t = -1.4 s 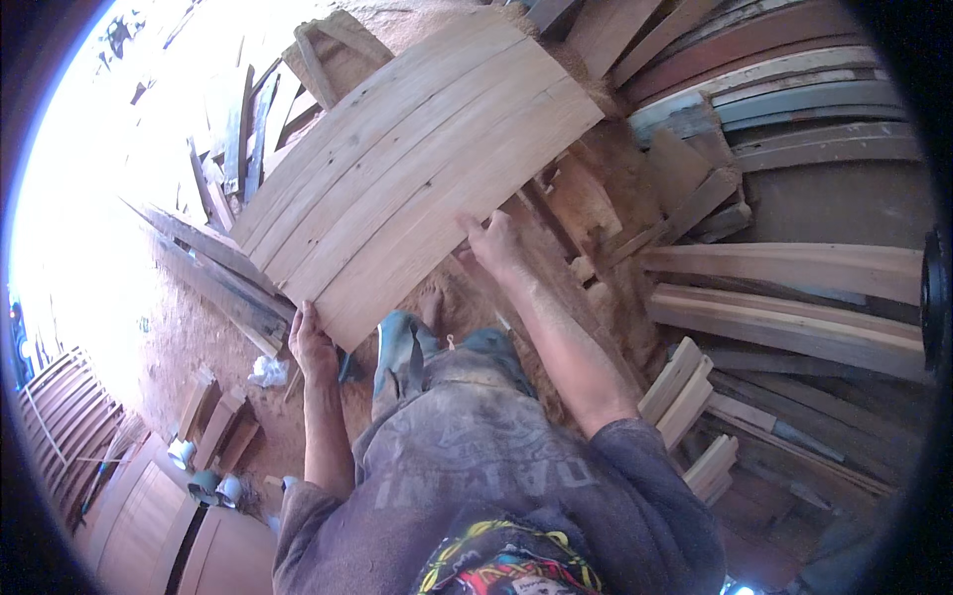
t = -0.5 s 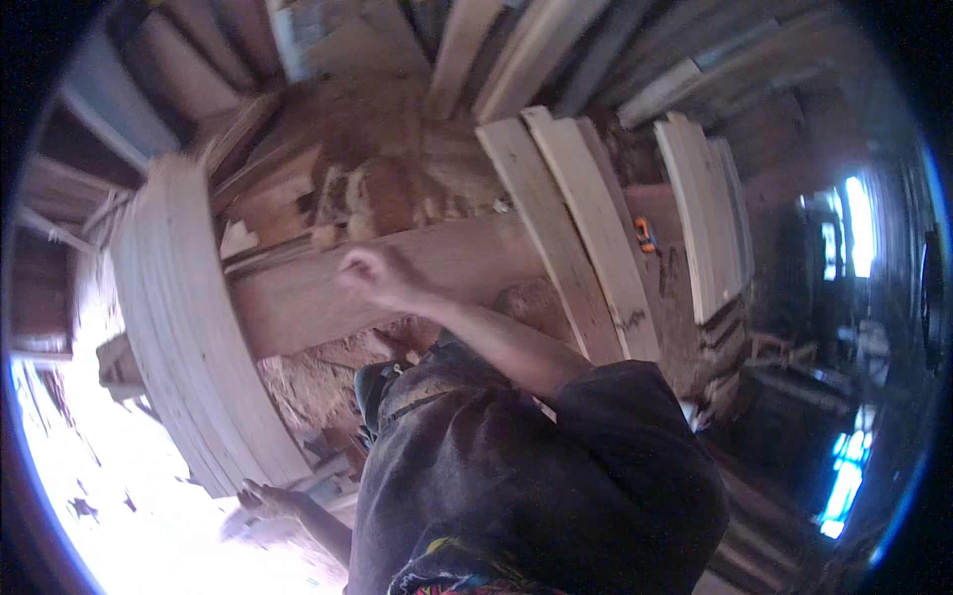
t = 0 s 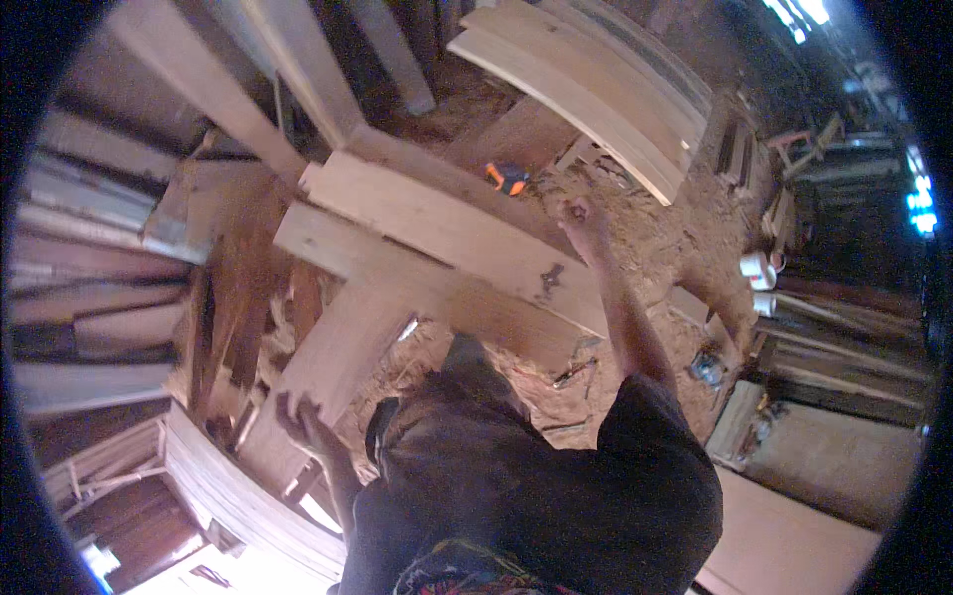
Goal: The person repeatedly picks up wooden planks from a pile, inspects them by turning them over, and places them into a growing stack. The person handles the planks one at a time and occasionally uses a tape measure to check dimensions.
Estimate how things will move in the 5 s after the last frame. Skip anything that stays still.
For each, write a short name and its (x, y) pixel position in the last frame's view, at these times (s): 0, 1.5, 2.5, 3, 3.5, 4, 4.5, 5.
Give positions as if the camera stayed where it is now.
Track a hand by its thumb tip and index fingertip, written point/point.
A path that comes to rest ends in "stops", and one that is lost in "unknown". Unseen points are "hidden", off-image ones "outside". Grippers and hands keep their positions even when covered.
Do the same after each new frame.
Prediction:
plain cream plank: (573, 101) (566, 99) (502, 144) (517, 133) (530, 138) (529, 147) stops
pale plank with dark cross-shaped knot: (462, 238) (462, 238) (462, 238) (462, 238) (462, 238) (442, 229) (488, 250) (488, 276)
left hand: (301, 400)/(279, 394) (410, 395)/(383, 390) (404, 377)/(381, 372) (408, 371)/(387, 367) (413, 369)/(392, 365) (416, 375)/(396, 370) (397, 408)/(383, 402) (389, 426)/(377, 418)
right hand: (559, 206)/(565, 209) (604, 154)/(607, 123) (561, 214)/(560, 175) (565, 202)/(567, 153) (558, 202)/(567, 152) (482, 285)/(480, 226) (544, 250)/(498, 247) (527, 245)/(467, 259)

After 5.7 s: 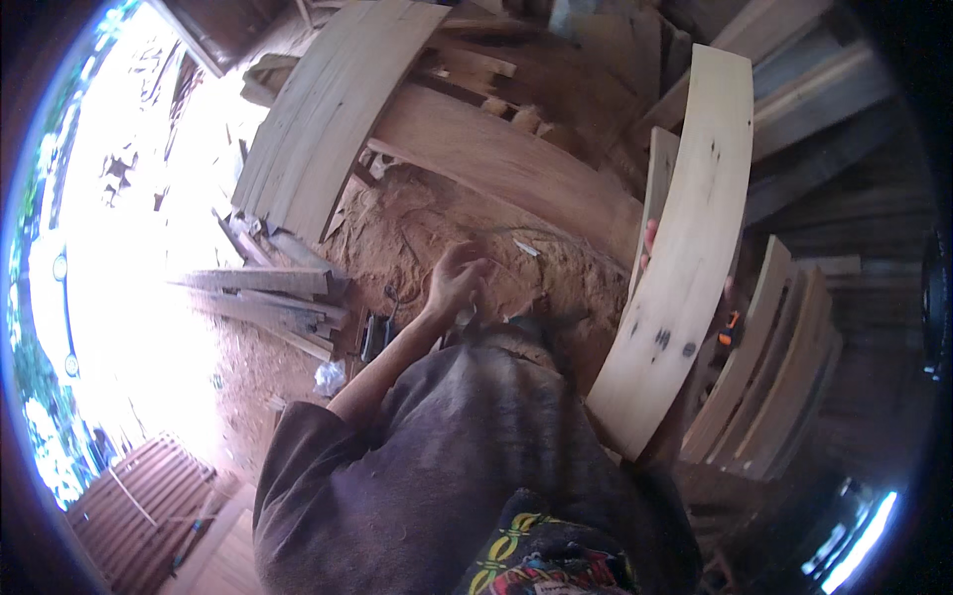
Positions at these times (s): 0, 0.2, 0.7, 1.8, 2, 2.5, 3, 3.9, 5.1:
smooth pale tan plank: (357, 116) (357, 116) (366, 124) (391, 150) (385, 140) (363, 130) (353, 116) stops
pale plank with dark cross-shaped knot: (694, 253) (644, 228) (584, 181) (500, 165) (503, 160) (551, 167) (537, 200) (683, 285) (709, 251)
plank with dark grey stained face: (770, 361) (770, 361) (770, 361) (770, 361) (770, 361) (770, 361) (770, 361) (770, 361) (757, 385)
left hand: (481, 262)/(477, 246) (402, 273)/(397, 261) (321, 218)/(335, 213) (394, 268)/(391, 230) (385, 257)/(379, 221) (335, 233)/(347, 230) (316, 255)/(348, 248) (478, 255)/(474, 254) (505, 255)/(500, 256)
right hand: (725, 259)/(676, 222) (657, 234)/(647, 219) (578, 196)/(582, 184) (471, 133)/(489, 130) (476, 129)/(497, 126) (506, 172)/(547, 145) (505, 196)/(565, 167) (667, 332)/(700, 324) (727, 428)/(744, 422)

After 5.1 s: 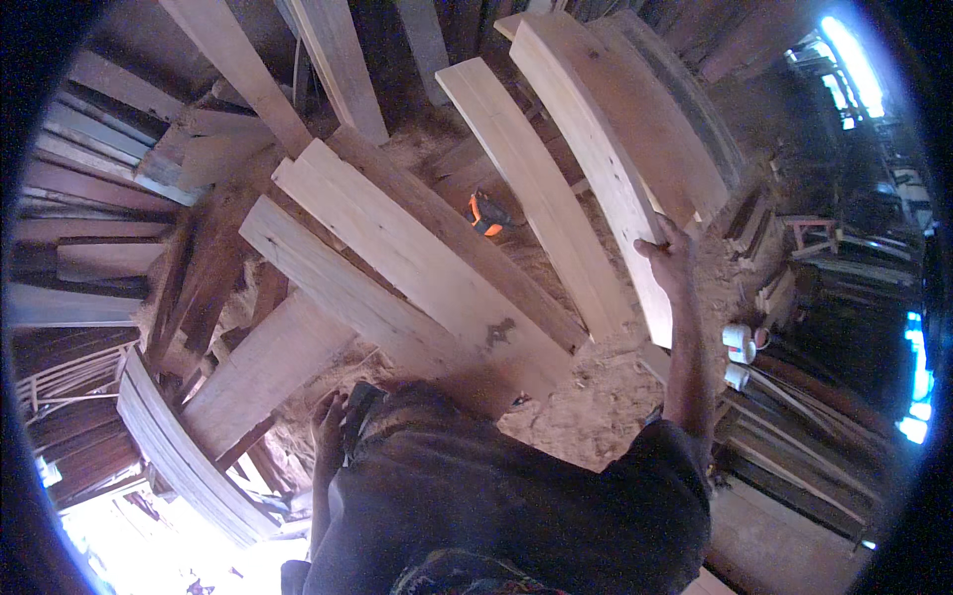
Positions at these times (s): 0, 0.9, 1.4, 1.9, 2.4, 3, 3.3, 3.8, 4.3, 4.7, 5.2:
smooth pale tan plank: (191, 449) (191, 449) (209, 453) (213, 437) (211, 458) (216, 456) (210, 457) (208, 460) (187, 439) stops
plank with dark grey stained face: (610, 171) (218, 391) (230, 410) (228, 429) (224, 418) (225, 423) (227, 410) (213, 440) (220, 438) (203, 430) (203, 430)
left hand: (333, 398)/(339, 392) (295, 495)/(270, 466) (273, 493)/(270, 484) (305, 470)/(275, 464) (282, 492)/(272, 485) (294, 502)/(298, 489) (291, 500)/(293, 490) (284, 504)/(290, 495) (293, 501)/(296, 496) (321, 504)/(334, 494) (317, 414)/(322, 405)
right hand: (635, 243)/(645, 213) (236, 375)/(239, 347) (230, 389)/(233, 360) (230, 410)/(229, 386) (241, 402)/(232, 376) (253, 420)/(234, 377) (252, 405)/(237, 351) (235, 434)/(221, 381) (246, 433)/(232, 383) (256, 433)/(238, 400) (491, 275)/(495, 262)

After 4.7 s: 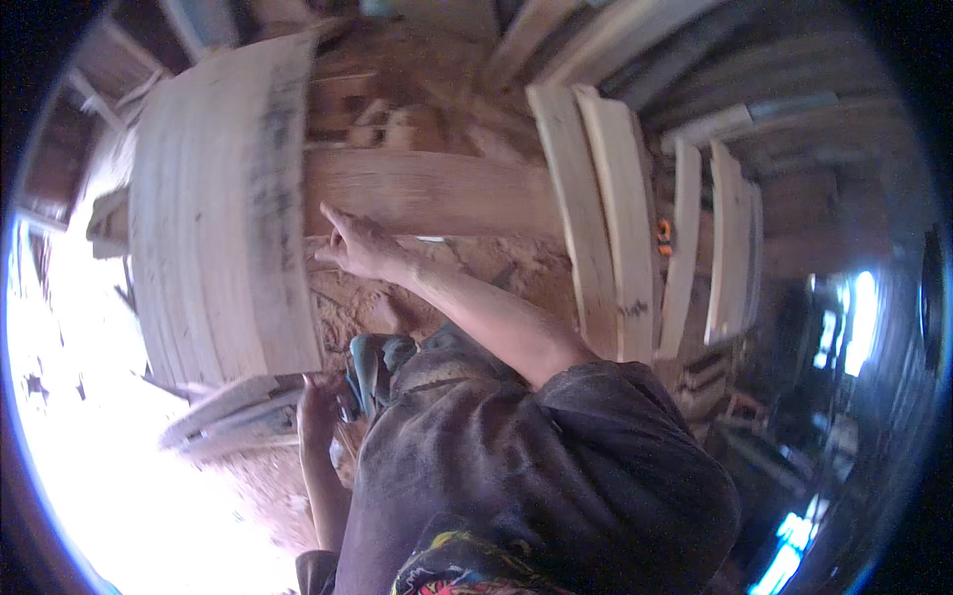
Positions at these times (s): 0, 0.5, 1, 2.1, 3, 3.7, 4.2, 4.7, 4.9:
pale plank with dark cross-shaped knot: (628, 223) (628, 223) (628, 223) (708, 241) (666, 216) (683, 233) (708, 245) (692, 237) (689, 239)
left hand: (309, 380)/(326, 376) (449, 278)/(444, 274) (519, 255)/(489, 221) (536, 258)/(509, 226) (549, 255)/(526, 229) (533, 257)/(506, 214) (538, 250)/(519, 226) (535, 253)/(513, 225) (541, 251)/(510, 214)
right hand: (323, 252)/(331, 204) (635, 274)/(635, 268) (654, 258)/(667, 248) (668, 278)/(686, 258) (630, 261)/(659, 239) (660, 256)/(682, 242) (685, 257)/(708, 248) (679, 251)/(696, 238) (674, 252)/(686, 239)

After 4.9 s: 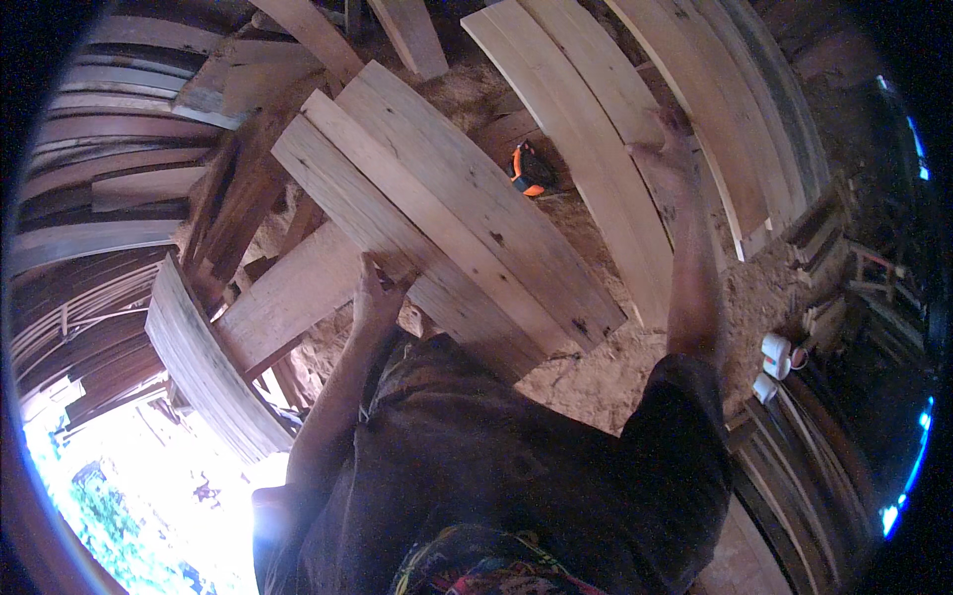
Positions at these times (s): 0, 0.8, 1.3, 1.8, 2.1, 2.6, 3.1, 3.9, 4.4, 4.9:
plain cream plank: (584, 156) (559, 172) stops
pale plank with dark cross-shaped knot: (633, 119) (611, 142) stops
orange and black tape measure: (530, 170) (512, 171) (570, 306) (491, 355) (457, 292) (439, 271) (413, 271) (426, 279) (399, 286) (380, 290)
orange-tan plank: (706, 107) (706, 107) (706, 107) (706, 107) (706, 107) (706, 107) (706, 107) (650, 103) (626, 118) (603, 138)
left hand: (413, 274)/(370, 254) (406, 277)/(361, 254) (419, 253)/(381, 233) (406, 268)/(385, 231) (396, 303)/(382, 273) (382, 314)/(365, 292) (414, 261)/(365, 237) (442, 262)/(376, 239) (402, 269)/(346, 264) (383, 278)/(343, 278)
right hand: (627, 147)/(641, 115) (495, 187)/(503, 154) (578, 269)/(568, 266) (500, 327)/(499, 325) (447, 285)/(463, 268) (468, 265)/(488, 240) (695, 192)/(722, 158) (684, 214)/(696, 162) (647, 229)/(667, 175) (627, 181)/(641, 137)

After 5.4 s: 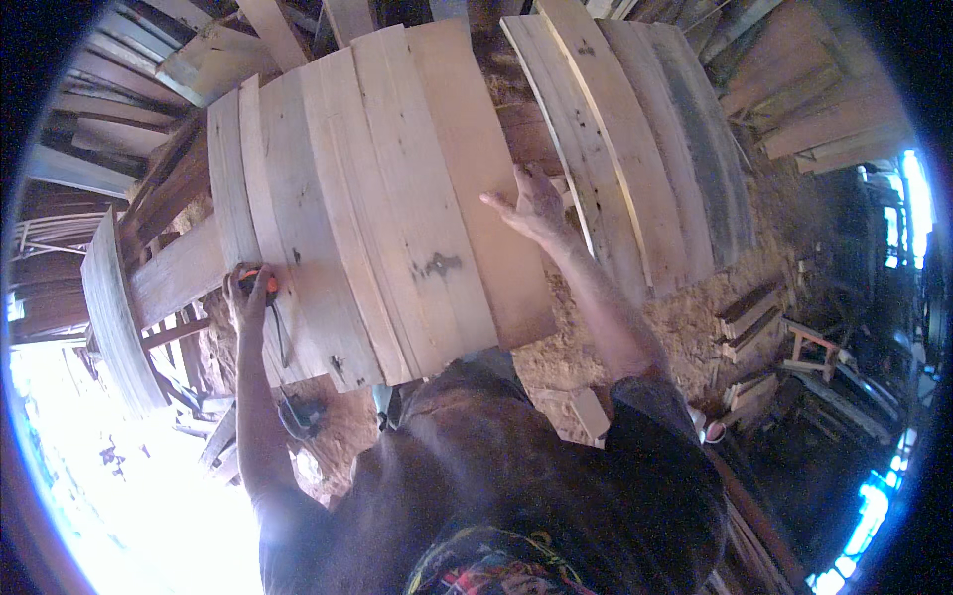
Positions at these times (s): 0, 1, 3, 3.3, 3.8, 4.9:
orange and black tape measure: (256, 284) (245, 290) (258, 324) stops
orange-tan plank: (481, 178) (459, 189) stops
pale yellow plank with knot near end: (628, 137) (541, 155) (545, 235) stops
whitish plank speckled with small holes: (581, 161) (581, 161) (586, 178) (595, 195) (531, 239) (176, 450)
left hand: (264, 275)/(241, 268) (260, 271)/(233, 268) (244, 329)/(215, 327) (258, 364)/(235, 368) (278, 387)/(256, 388) (263, 445)/(251, 432)
right hand: (488, 192)/(517, 162) (564, 213)/(588, 181) (578, 252)/(595, 208) (615, 247)/(608, 218) (594, 260)/(581, 221) (238, 360)/(236, 330)

